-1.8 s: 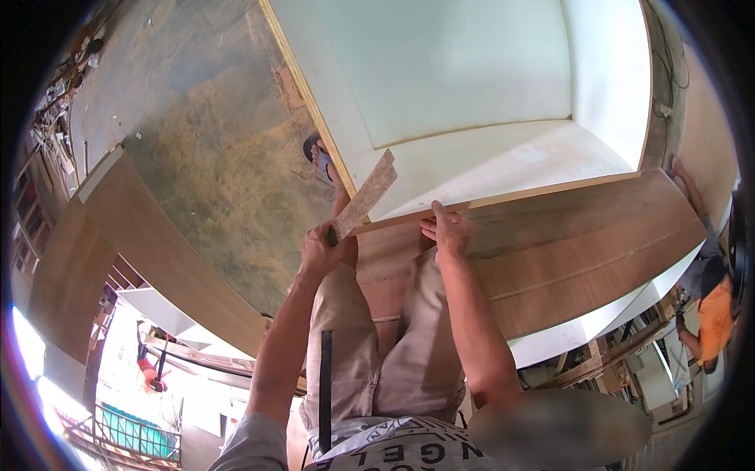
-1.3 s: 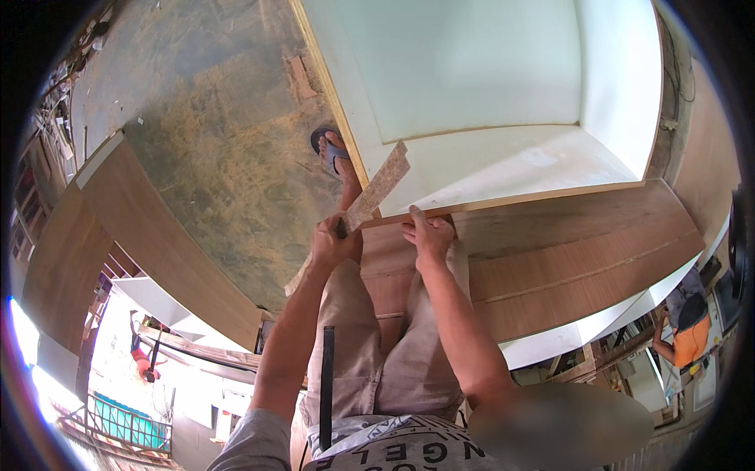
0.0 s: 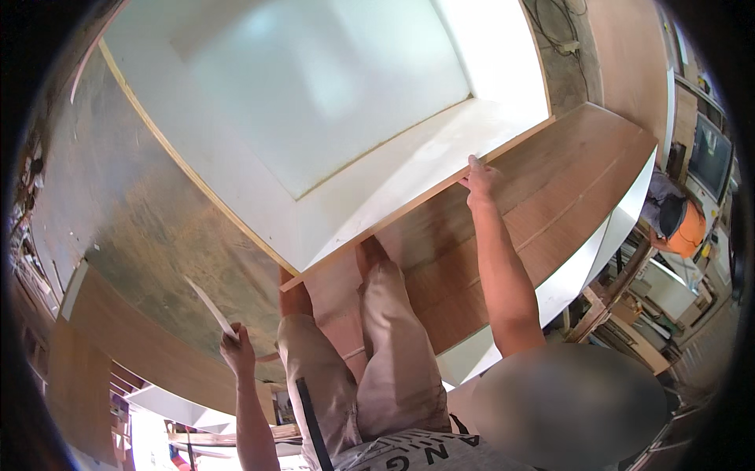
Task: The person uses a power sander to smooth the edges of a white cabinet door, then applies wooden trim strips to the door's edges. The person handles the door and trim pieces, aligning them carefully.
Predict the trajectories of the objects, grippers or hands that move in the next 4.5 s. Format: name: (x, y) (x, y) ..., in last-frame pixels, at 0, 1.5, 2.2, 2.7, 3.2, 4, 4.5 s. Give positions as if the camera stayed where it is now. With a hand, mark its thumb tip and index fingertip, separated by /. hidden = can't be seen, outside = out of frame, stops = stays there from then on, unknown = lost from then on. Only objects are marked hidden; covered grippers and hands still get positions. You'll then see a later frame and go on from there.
long wood veneer trim strip: (232, 336) (190, 342) (138, 375) hidden hidden hidden hidden
long wood veneer trim strip: (232, 336) (190, 342) (143, 371) hidden hidden hidden hidden
left hand: (241, 323)/(236, 322) (210, 337)/(205, 335) (184, 381)/(152, 386) unknown
right hand: (472, 156)/(473, 165) (515, 127)/(521, 138) (391, 217)/(383, 197) unknown

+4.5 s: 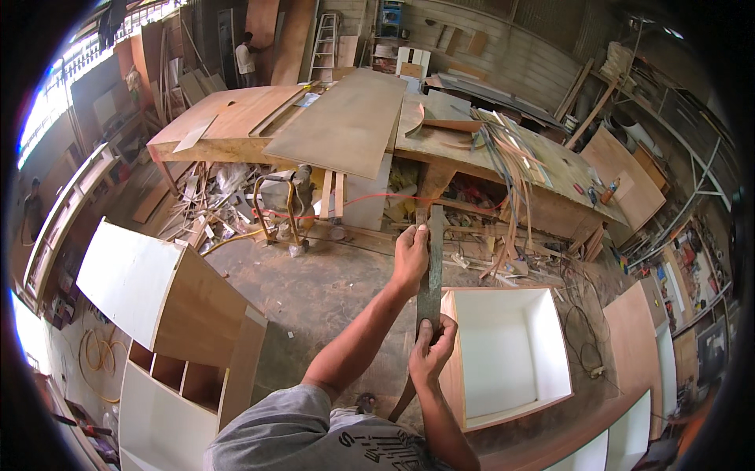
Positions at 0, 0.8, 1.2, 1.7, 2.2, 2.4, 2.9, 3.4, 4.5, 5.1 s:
long wood veneer trim strip: (421, 283) (446, 311) (462, 299) (434, 282) (460, 276) (456, 270) (396, 235) (363, 242) (426, 293) (442, 274)
long wood veneer trim strip: (427, 324) (455, 320) (475, 298) (504, 305) (493, 317) (509, 316) (527, 366) (521, 406) (465, 408) (481, 366)
left hand: (425, 226)/(430, 239) (463, 264)/(459, 280) (462, 293)/(461, 302) (447, 248)/(448, 268) (469, 281)/(464, 292) (459, 317)/(454, 327) (397, 227)/(402, 246) (354, 200)/(362, 220) (448, 278)/(447, 287) (454, 266)/(451, 273)
right hand: (429, 323)/(434, 320) (467, 305)/(461, 310) (492, 282)/(486, 282) (521, 280)/(522, 277) (495, 306)/(474, 311) (519, 311)/(496, 310) (579, 367)/(566, 356) (587, 421)/(583, 410) (463, 416)/(470, 413) (478, 380)/(485, 378)

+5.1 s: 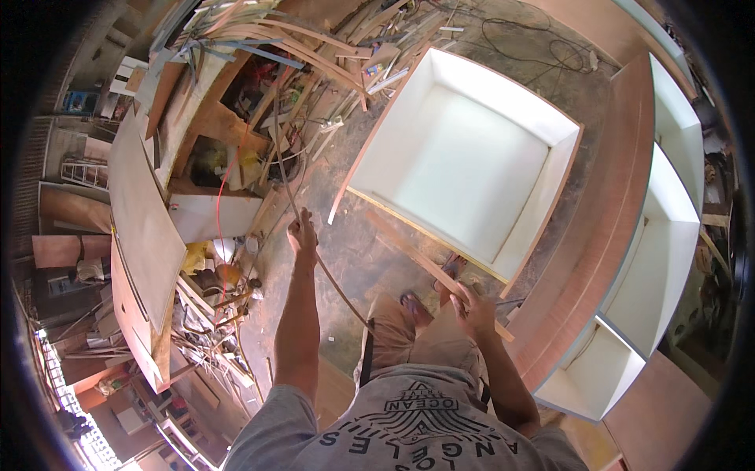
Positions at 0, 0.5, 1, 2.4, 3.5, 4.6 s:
long wood veneer trim strip: (304, 233) (303, 218) (337, 223) (331, 214) (330, 211) (342, 216)
long wood veneer trim strip: (442, 277) (441, 251) (401, 239) (400, 245) (400, 236) (408, 229)
left hand: (301, 212)/(309, 216) (304, 203)/(314, 209) (338, 202)/(343, 206) (341, 197)/(341, 197) (337, 197)/(335, 202) (349, 196)/(346, 202)
right hand: (455, 297)/(460, 284) (454, 276)/(459, 263) (421, 258)/(421, 242) (416, 257)/(414, 242) (416, 249)/(415, 234) (425, 242)/(425, 230)

